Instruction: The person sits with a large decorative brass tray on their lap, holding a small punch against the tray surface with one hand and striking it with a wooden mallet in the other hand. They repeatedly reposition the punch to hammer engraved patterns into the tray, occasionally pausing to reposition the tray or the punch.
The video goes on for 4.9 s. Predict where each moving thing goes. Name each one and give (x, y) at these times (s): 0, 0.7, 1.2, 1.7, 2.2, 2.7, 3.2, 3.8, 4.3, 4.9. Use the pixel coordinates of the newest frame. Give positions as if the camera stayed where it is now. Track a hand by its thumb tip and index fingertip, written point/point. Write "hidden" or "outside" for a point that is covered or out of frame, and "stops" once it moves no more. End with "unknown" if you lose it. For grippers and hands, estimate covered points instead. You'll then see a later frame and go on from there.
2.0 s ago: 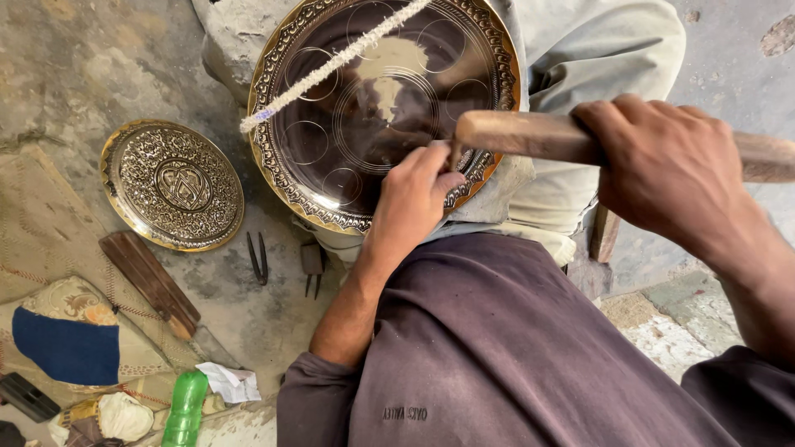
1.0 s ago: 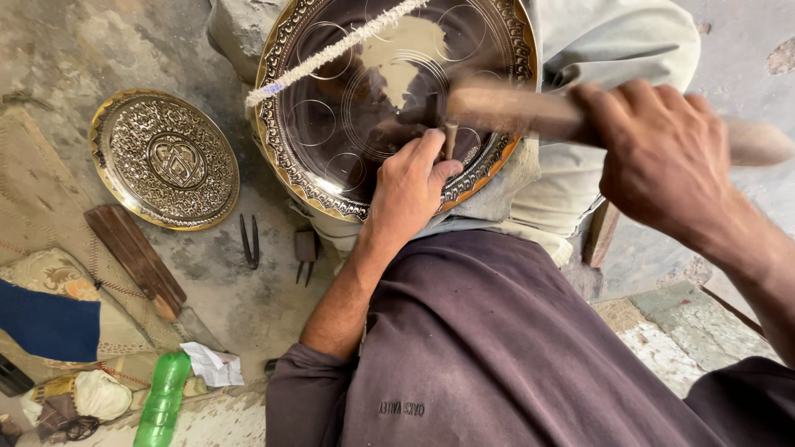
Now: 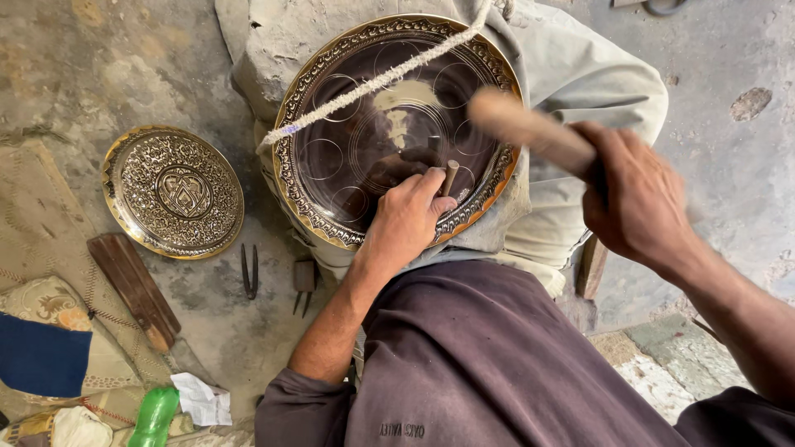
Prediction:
wooden mallet stick: (578, 154) (566, 172) (570, 168) (578, 192) (568, 171) (559, 212) (548, 248) (602, 203) (601, 206) (550, 134)
small metal punch: (448, 179) (448, 181) (446, 184) (445, 187) (446, 189) (447, 195) (448, 207) (263, 188) (353, 228) (297, 209)
large decorative brass tray: (397, 132) (397, 132) (397, 132) (397, 132) (397, 132) (397, 132) (397, 132) (397, 132) (431, 120) (423, 126)
left hand: (456, 201)/(443, 179) (454, 205)/(443, 181) (449, 207)/(438, 186) (447, 210)/(436, 190) (443, 210)/(436, 190) (440, 214)/(434, 196) (439, 222)/(435, 202) (287, 196)/(273, 183) (372, 227)/(362, 231) (319, 204)/(310, 196)
right hand: (592, 181)/(585, 127) (587, 190)/(564, 153) (584, 206)/(576, 150) (586, 211)/(569, 154) (574, 223)/(568, 170) (560, 241)/(566, 183) (558, 267)/(559, 205) (573, 209)/(592, 194) (567, 217)/(588, 201) (521, 176)/(535, 133)

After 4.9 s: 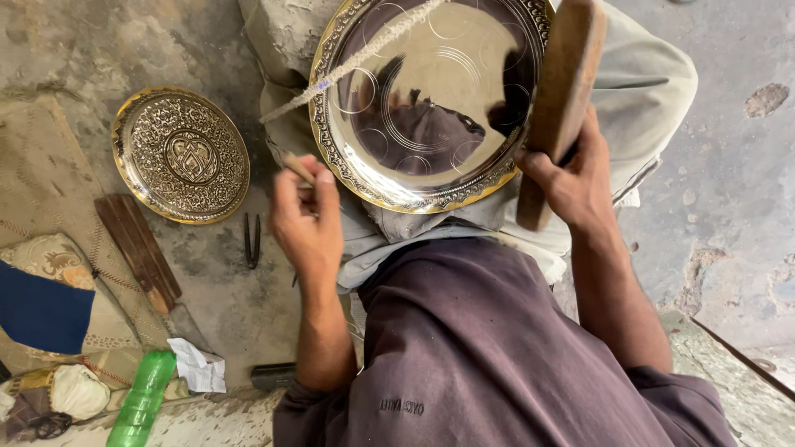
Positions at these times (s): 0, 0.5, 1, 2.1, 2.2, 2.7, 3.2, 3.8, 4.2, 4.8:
wooden mallet stick: (559, 112) (532, 101) (592, 137) (645, 147) (649, 149) (564, 123) (527, 118) (615, 188) (620, 191) (583, 165)
small metal punch: (302, 171) hidden hidden (389, 171) (399, 171) (416, 175) (438, 163) (501, 160) (488, 156) (464, 152)
right hand: (527, 153)/(544, 110) (507, 140)/(538, 105) (549, 170)/(581, 132) (608, 191)/(638, 159) (611, 192)/(639, 160) (584, 120)/(563, 89) (568, 113)/(545, 91) (603, 210)/(612, 183) (617, 205)/(630, 178) (600, 166)/(592, 144)

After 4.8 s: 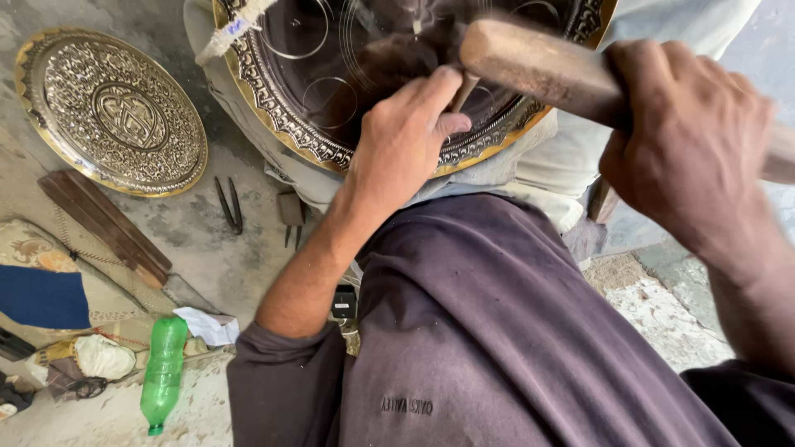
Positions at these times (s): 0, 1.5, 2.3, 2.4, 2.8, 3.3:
wooden mallet stick: (621, 97) (500, 66) (522, 42) (535, 52) (674, 91) (611, 114)
small metal punch: (463, 92) (401, 127) (408, 110) (416, 109) (485, 96) (492, 103)
left hand: (473, 119)/(464, 73) (424, 118)/(399, 129) (438, 115)/(408, 114) (443, 111)/(413, 110) (482, 120)/(488, 72) (469, 112)/(487, 85)
right hand: (644, 98)/(636, 67) (573, 61)/(547, 16) (588, 36)/outside (620, 53)/(562, 8) (676, 99)/(691, 61) (626, 112)/(629, 89)

